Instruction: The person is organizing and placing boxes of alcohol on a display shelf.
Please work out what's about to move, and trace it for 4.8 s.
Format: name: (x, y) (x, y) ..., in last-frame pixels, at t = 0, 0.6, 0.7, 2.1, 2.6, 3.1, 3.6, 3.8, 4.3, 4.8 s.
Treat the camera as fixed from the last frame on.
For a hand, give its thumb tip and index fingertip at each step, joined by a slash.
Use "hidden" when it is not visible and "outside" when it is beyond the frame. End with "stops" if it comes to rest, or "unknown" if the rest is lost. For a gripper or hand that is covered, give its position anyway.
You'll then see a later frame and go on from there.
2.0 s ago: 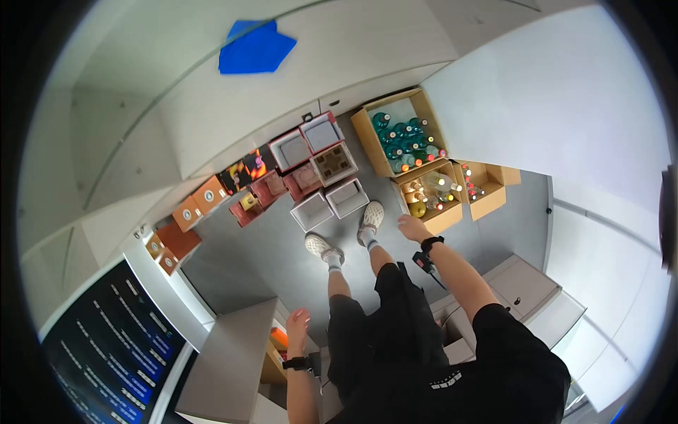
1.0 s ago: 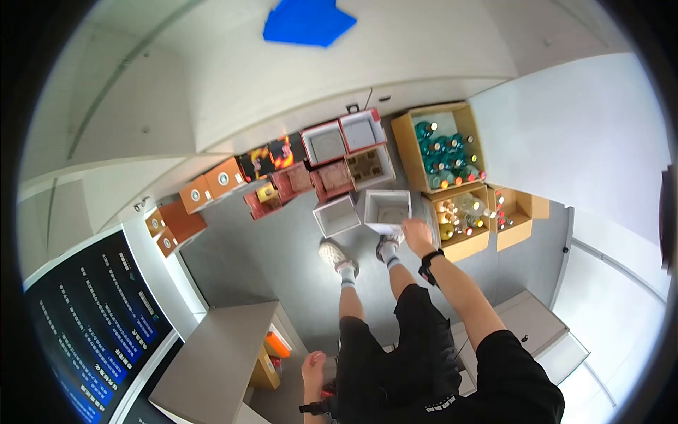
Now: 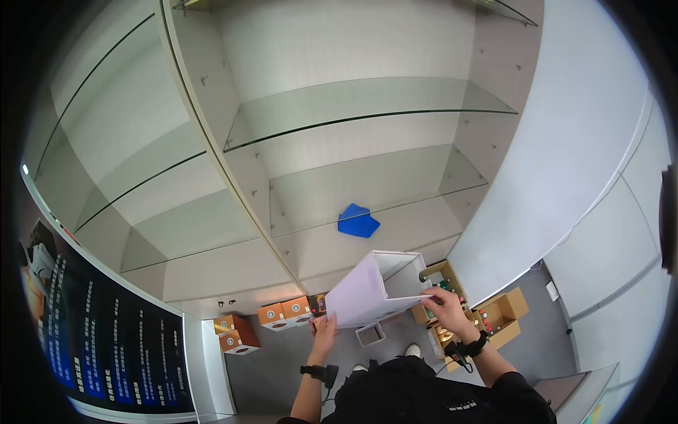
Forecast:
white liquor box with gold lettering: (374, 289) (393, 255) (396, 246) (269, 50) (253, 66) (246, 68) stops
left hand: (333, 316)/(332, 315) (329, 290)/(337, 281) (331, 286)/(339, 278) (249, 225)/(244, 217) (249, 209)/(230, 209) (251, 190)/(240, 188) (251, 191)/(242, 190) stops
right hand: (423, 302)/(423, 295) (433, 285)/(438, 239) (434, 277)/(441, 228) (301, 44)/(318, 8) (268, 44)/(288, 16) (262, 98)/(270, 78) (260, 95)/(267, 78) (256, 93)/(267, 77) (255, 91)/(266, 75) (255, 91)/(260, 86)

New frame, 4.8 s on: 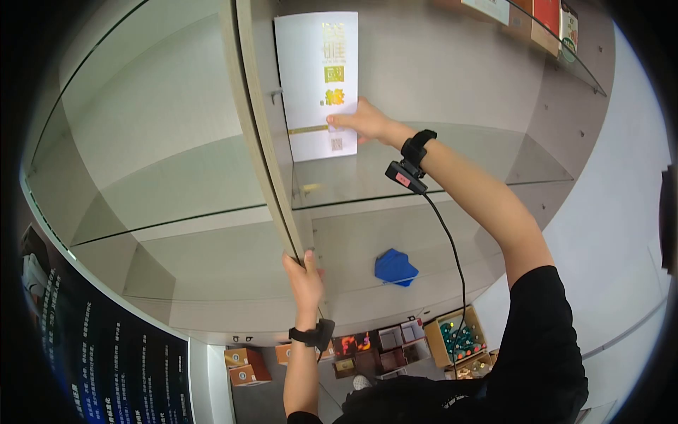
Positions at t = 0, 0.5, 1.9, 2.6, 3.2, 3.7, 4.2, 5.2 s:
white liquor box with gold lettering: hidden (395, 376) (395, 376) (394, 381) (407, 398) outside (432, 399) (516, 257)
left hand: (309, 252)/(295, 247) (336, 320)/(317, 315) outside outside outside outside (395, 418)/(397, 407) (417, 342)/(407, 328)
right hand: (329, 119)/(330, 112) (443, 203)/(431, 176) (415, 390)/(412, 381) (407, 388)/(407, 386) (435, 401)/(434, 398) (483, 418)/(481, 413) outside/(498, 398) (526, 306)/(516, 290)

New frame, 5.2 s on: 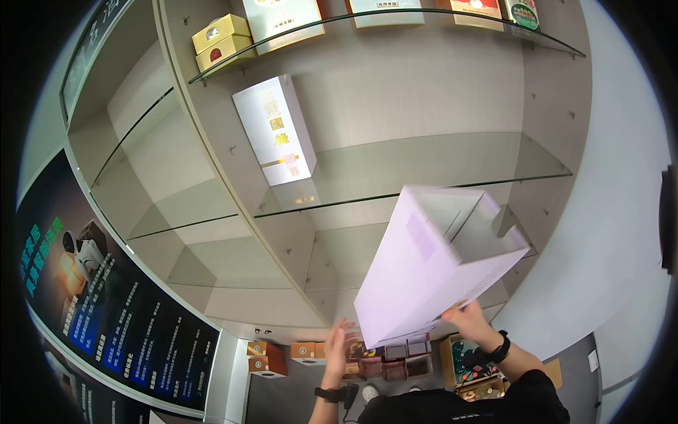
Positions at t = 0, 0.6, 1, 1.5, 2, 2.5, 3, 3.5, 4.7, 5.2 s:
white liquor box with gold lettering: (434, 260) (393, 119) (333, 128) (325, 125) (326, 119) stops
left hand: (341, 329)/(345, 319) (297, 270)/(295, 263) (274, 222)/(267, 213) (279, 218)/(274, 211) (279, 221)/(272, 211) (280, 221)/(272, 211) (279, 230)/(273, 218) (313, 296)/(310, 290) (326, 407)/(326, 405) outside
right hand: (440, 314)/(438, 296) (405, 146)/(404, 128) (330, 133)/(338, 112) (321, 125)/(330, 110) (319, 119)/(329, 107) (322, 118)/(332, 107) (331, 121)/(363, 104) (387, 224)/(390, 195) (427, 379)/(430, 379) (442, 401)/(446, 394)

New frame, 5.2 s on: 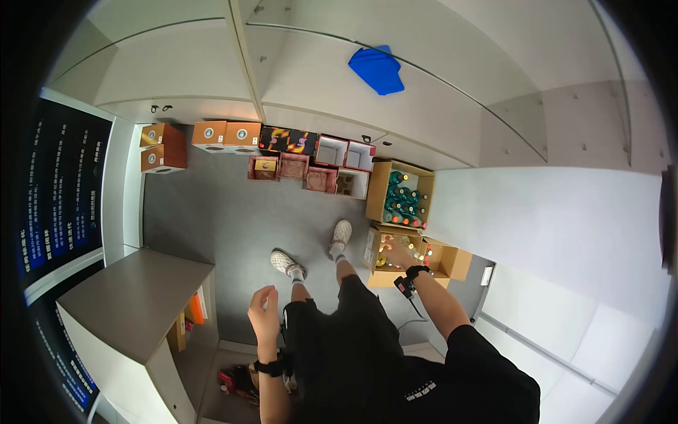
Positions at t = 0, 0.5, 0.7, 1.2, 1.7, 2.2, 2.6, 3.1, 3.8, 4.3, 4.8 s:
red and gold liquor box: (352, 183) (352, 183) (352, 183) (360, 196) (385, 235) (424, 300) (395, 299) (426, 302) (562, 237) hidden hidden
left hand: (273, 292)/(272, 289) (330, 285)/(329, 285) (331, 290)/(330, 290) (322, 292)/(320, 290) (298, 292)/(296, 285) (290, 279)/(280, 253) (273, 288)/(296, 261) (291, 309)/(317, 271) (379, 324)/(381, 217) unknown
right hand: (381, 250)/(385, 240) (366, 210)/(364, 195) (363, 206)/(361, 197) (370, 206)/(370, 206) (402, 253)/(401, 250) (476, 325)/(479, 314) outside/(518, 412) outside/(528, 411) (539, 365)/(563, 302) unknown

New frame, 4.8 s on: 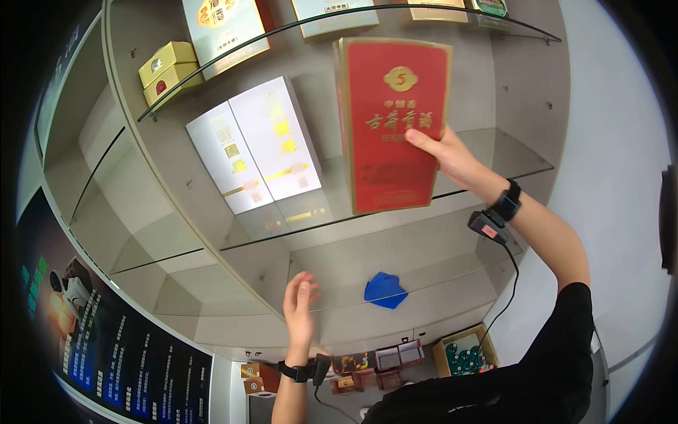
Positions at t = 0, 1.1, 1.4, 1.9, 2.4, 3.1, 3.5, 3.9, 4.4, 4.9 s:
red and gold liquor box: (392, 125) (338, 126) (335, 126) (332, 126) (331, 127) hidden hidden hidden hidden hidden
left hand: (305, 283)/(306, 273) (312, 270)/(307, 260) (304, 279)/(302, 270) (301, 299)/(300, 293) (293, 329)/(293, 322) outside outside outside outside outside
right hand: (411, 131)/(407, 113) (348, 126)/(352, 109) (343, 126)/(350, 109) (339, 126)/(345, 107) (341, 135)/(353, 120) (372, 360)/(373, 345) (400, 400)/(404, 398) (408, 400)/(413, 396) (400, 387)/(399, 380) (401, 383)/(403, 383)

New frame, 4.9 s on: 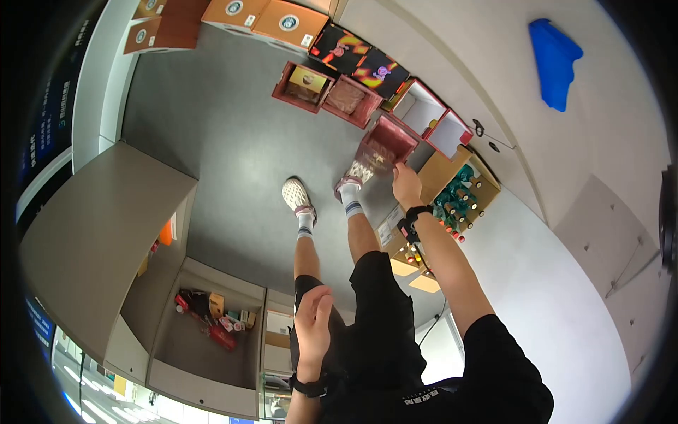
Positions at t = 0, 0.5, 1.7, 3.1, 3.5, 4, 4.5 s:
maroon liquor box: (386, 146) (393, 209) hidden hidden hidden hidden hidden
left hand: (325, 297)/(327, 288) (272, 355)/(273, 339) unknown
right hand: (394, 168)/(396, 170) (401, 240)/(402, 236) unknown

